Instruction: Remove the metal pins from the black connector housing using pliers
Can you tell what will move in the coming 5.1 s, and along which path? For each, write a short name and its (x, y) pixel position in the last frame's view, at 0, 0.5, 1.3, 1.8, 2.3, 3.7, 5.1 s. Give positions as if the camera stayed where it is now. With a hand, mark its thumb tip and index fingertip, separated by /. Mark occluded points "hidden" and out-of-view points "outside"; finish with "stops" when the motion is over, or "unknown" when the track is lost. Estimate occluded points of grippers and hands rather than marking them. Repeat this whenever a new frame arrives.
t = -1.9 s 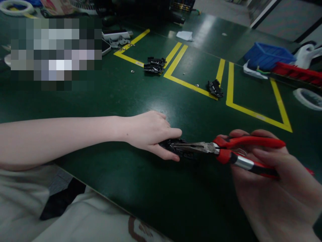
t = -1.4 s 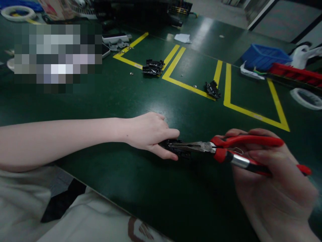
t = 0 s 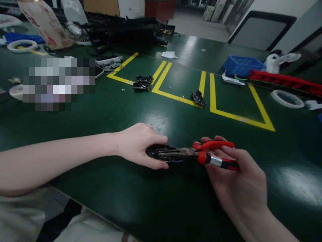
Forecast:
red-handled needle-nose pliers: (201, 153) (200, 153) (200, 153) (202, 154) (204, 153) (204, 153) (212, 146)
black connector housing: (163, 153) (163, 153) (163, 153) (165, 155) (165, 152) (164, 153) (160, 138)
left hand: (167, 166)/(153, 150) (167, 166)/(153, 150) (168, 166)/(154, 151) (167, 167)/(153, 151) (169, 166)/(156, 150) (168, 167)/(157, 151) (165, 148)/(150, 135)
right hand: (221, 141)/(217, 136) (218, 141)/(216, 138) (217, 141)/(214, 136) (219, 142)/(220, 138) (219, 142)/(219, 137) (216, 142)/(217, 136) (227, 138)/(235, 130)

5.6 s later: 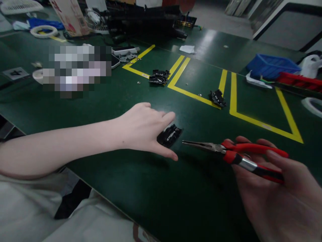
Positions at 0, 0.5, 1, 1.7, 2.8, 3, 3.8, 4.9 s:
red-handled needle-nose pliers: (232, 152) (231, 154) (233, 157) (233, 162) (229, 162) (232, 162) (225, 163) hidden
black connector housing: (170, 136) (170, 139) (173, 144) (172, 152) (172, 152) (173, 152) (170, 153) (170, 152)
left hand: (178, 161)/(164, 126) (173, 157)/(188, 125) (180, 163)/(186, 134) (183, 181)/(180, 144) (183, 181)/(178, 144) (184, 181)/(179, 143) (179, 177)/(175, 145) (181, 182)/(176, 144)
right hand: (257, 147)/(265, 145) (254, 148)/(255, 146) (265, 154)/(268, 152) (266, 156)/(260, 149) (253, 157)/(256, 149) (255, 160)/(256, 148) (248, 159)/(253, 147) unknown

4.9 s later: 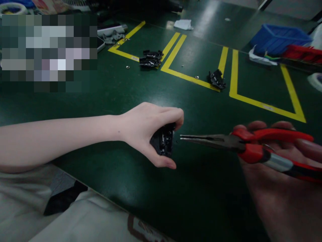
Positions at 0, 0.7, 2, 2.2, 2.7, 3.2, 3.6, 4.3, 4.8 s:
red-handled needle-nose pliers: hidden (235, 148) (236, 150) (232, 150) (238, 148) (234, 148) (233, 150) (231, 149) (227, 150)
black connector housing: (164, 140) (164, 147) (165, 147) (165, 147) (165, 141) (166, 144) stops
left hand: (175, 170)/(170, 131) (176, 173)/(173, 138) (177, 172)/(174, 137) (176, 173)/(173, 137) (177, 169)/(173, 134) (176, 169)/(173, 135) (176, 171)/(173, 136) (180, 177)/(175, 136) (175, 175)/(172, 137)

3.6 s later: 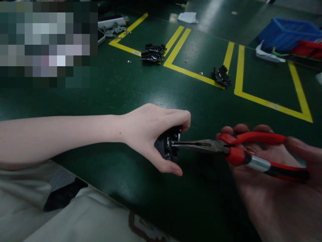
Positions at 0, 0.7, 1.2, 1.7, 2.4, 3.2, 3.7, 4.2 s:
red-handled needle-nose pliers: (237, 149) (236, 149) (231, 150) (230, 149) (244, 123) (219, 122) (199, 138) (197, 140)
black connector housing: (169, 143) (169, 143) (167, 144) (169, 144) (167, 132) (159, 105) (164, 109) (166, 105)
left hand: (179, 171)/(176, 134) (183, 176)/(178, 134) (178, 174)/(175, 135) (177, 174)/(176, 134) (174, 156)/(175, 121) (174, 122)/(154, 104) (173, 129)/(163, 104) (178, 124)/(173, 97)
right hand: (289, 135)/(266, 127) (266, 141)/(264, 129) (256, 142)/(259, 127) (263, 137)/(265, 130) (281, 114)/(293, 99) (234, 140)/(278, 98) (206, 144)/(218, 120) (194, 155)/(205, 138)

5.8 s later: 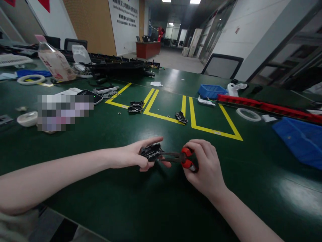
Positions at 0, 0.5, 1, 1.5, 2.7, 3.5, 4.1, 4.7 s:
red-handled needle-nose pliers: (186, 158) (184, 164) (176, 169) (177, 170) (178, 169) (186, 157) (183, 159) (183, 161)
black connector housing: (151, 153) (147, 163) (146, 166) (145, 169) (146, 170) (153, 146) (151, 148) (149, 151)
left hand: (152, 170)/(163, 137) (159, 143)/(166, 149) (158, 137)/(161, 167) (158, 156)/(160, 168) (156, 161)/(160, 168) (154, 140)/(160, 132) (160, 169)/(160, 134) (162, 173)/(156, 143)
right hand: (187, 158)/(184, 148) (182, 162)/(180, 154) (176, 167)/(172, 158) (174, 169)/(173, 162) (177, 165)/(175, 161) (183, 159)/(183, 154) stops

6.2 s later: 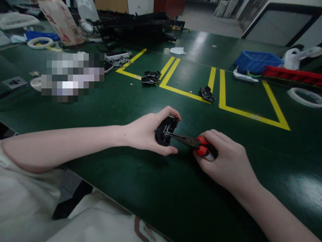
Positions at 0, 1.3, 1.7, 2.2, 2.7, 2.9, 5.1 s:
left hand: (179, 154)/(179, 121) (178, 156)/(178, 126) (178, 155)/(179, 122) (178, 156)/(178, 126) (178, 155)/(180, 120) (180, 153)/(180, 119) (179, 154)/(186, 122)

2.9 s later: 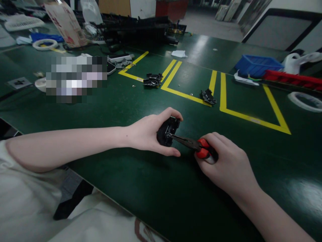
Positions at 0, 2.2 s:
left hand: (181, 156)/(181, 121) (180, 157)/(187, 124)

